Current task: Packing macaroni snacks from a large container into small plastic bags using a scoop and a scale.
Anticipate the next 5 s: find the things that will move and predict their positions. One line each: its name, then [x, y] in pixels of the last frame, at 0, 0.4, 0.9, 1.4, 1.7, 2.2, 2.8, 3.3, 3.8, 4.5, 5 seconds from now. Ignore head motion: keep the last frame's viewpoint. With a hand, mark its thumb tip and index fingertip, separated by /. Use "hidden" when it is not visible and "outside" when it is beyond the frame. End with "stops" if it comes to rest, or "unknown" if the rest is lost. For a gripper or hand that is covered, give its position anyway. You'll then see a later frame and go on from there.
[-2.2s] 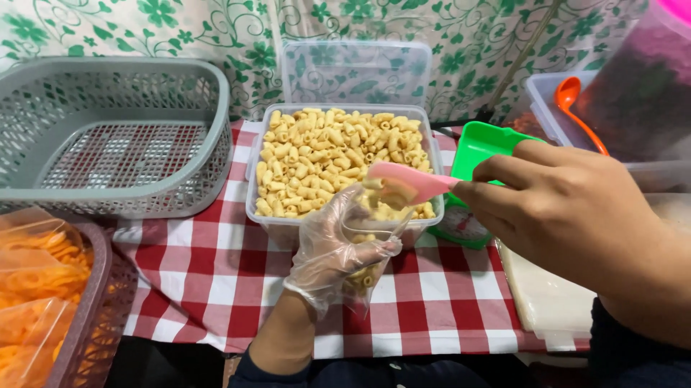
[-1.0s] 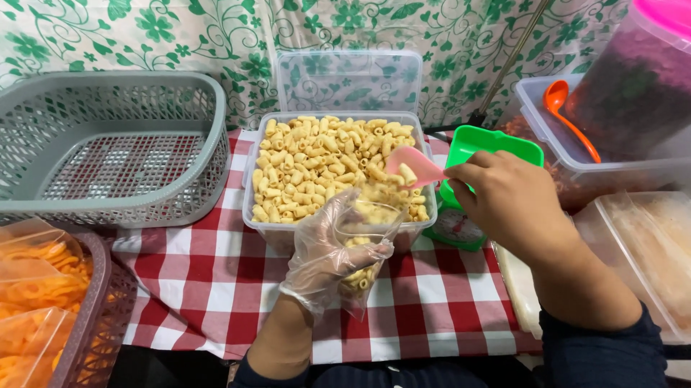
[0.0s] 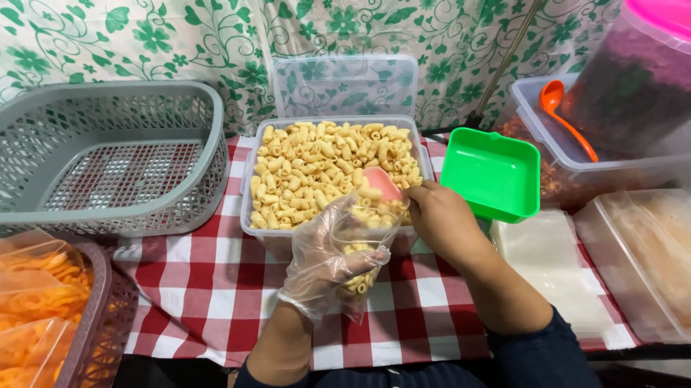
pink plastic scoop: [383, 185] [375, 179] [377, 176] [374, 169] [379, 165] [392, 154] [398, 156] [401, 172] [404, 190] [387, 204] [394, 185]
right hand: [410, 204]/[404, 201] [396, 198]/[392, 194] [409, 198]/[404, 192] [411, 187]/[406, 179] [419, 183]/[413, 175] [437, 168]/[430, 160] [455, 168]/[449, 156] [464, 173]/[457, 169] [461, 175]/[453, 171] [421, 151]/[437, 152] [407, 136]/[406, 139]

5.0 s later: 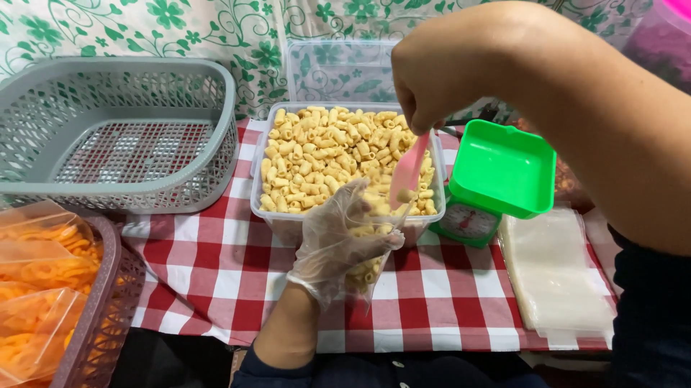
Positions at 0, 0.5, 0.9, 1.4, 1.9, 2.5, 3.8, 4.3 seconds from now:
pink plastic scoop: [408, 172] [414, 161] [441, 95] [421, 169] [390, 170] [384, 169] [391, 158] [415, 140]
left hand: [400, 240]/[368, 183] [399, 239]/[366, 180] [399, 241]/[367, 179] [400, 252]/[372, 192] stops
right hand: [425, 123]/[423, 127] [434, 116]/[434, 115] [498, 82]/[497, 92] [450, 179]/[451, 183] [413, 190]/[415, 190] [402, 187]/[401, 181] [423, 176]/[418, 170] [457, 155]/[452, 147]

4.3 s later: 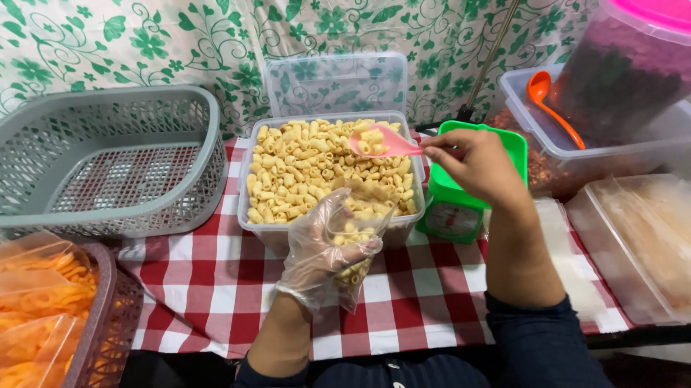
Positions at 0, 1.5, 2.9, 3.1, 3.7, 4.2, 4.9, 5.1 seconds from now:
pink plastic scoop: [387, 142] [394, 192] [393, 187] [394, 185] [407, 162] [393, 189] [388, 198] [390, 188]
left hand: [381, 248]/[350, 192] [378, 245]/[351, 194] [377, 245]/[351, 207] [374, 251]/[351, 204] [378, 244]/[349, 191] [379, 241]/[350, 190] [374, 236]/[350, 189] [361, 217]/[359, 190]
right hand: [427, 153]/[422, 146] [423, 170]/[441, 188] [417, 199]/[414, 193] [420, 198]/[418, 192] [460, 157]/[449, 150] [434, 161]/[427, 159] [412, 161]/[432, 177] [423, 156]/[444, 165]

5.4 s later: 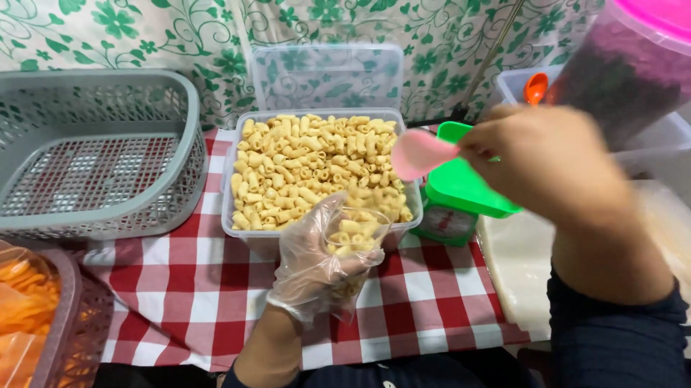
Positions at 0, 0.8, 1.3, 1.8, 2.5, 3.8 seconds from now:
pink plastic scoop: [422, 153] [383, 193] [386, 200] stops
small clear plastic bag of macaroni: [352, 250] [354, 243] [352, 241] [366, 284] [366, 289] [365, 299]
left hand: [380, 259]/[347, 195] [383, 241]/[342, 190] [388, 271]/[333, 207] [383, 320]/[312, 240] [382, 311]/[372, 264] [365, 288]/[358, 282]
right hand: [468, 154]/[470, 152] [407, 211]/[410, 201] [383, 268]/[381, 216] [382, 309]/[386, 286] [379, 297]/[388, 239] [369, 291]/[367, 286]

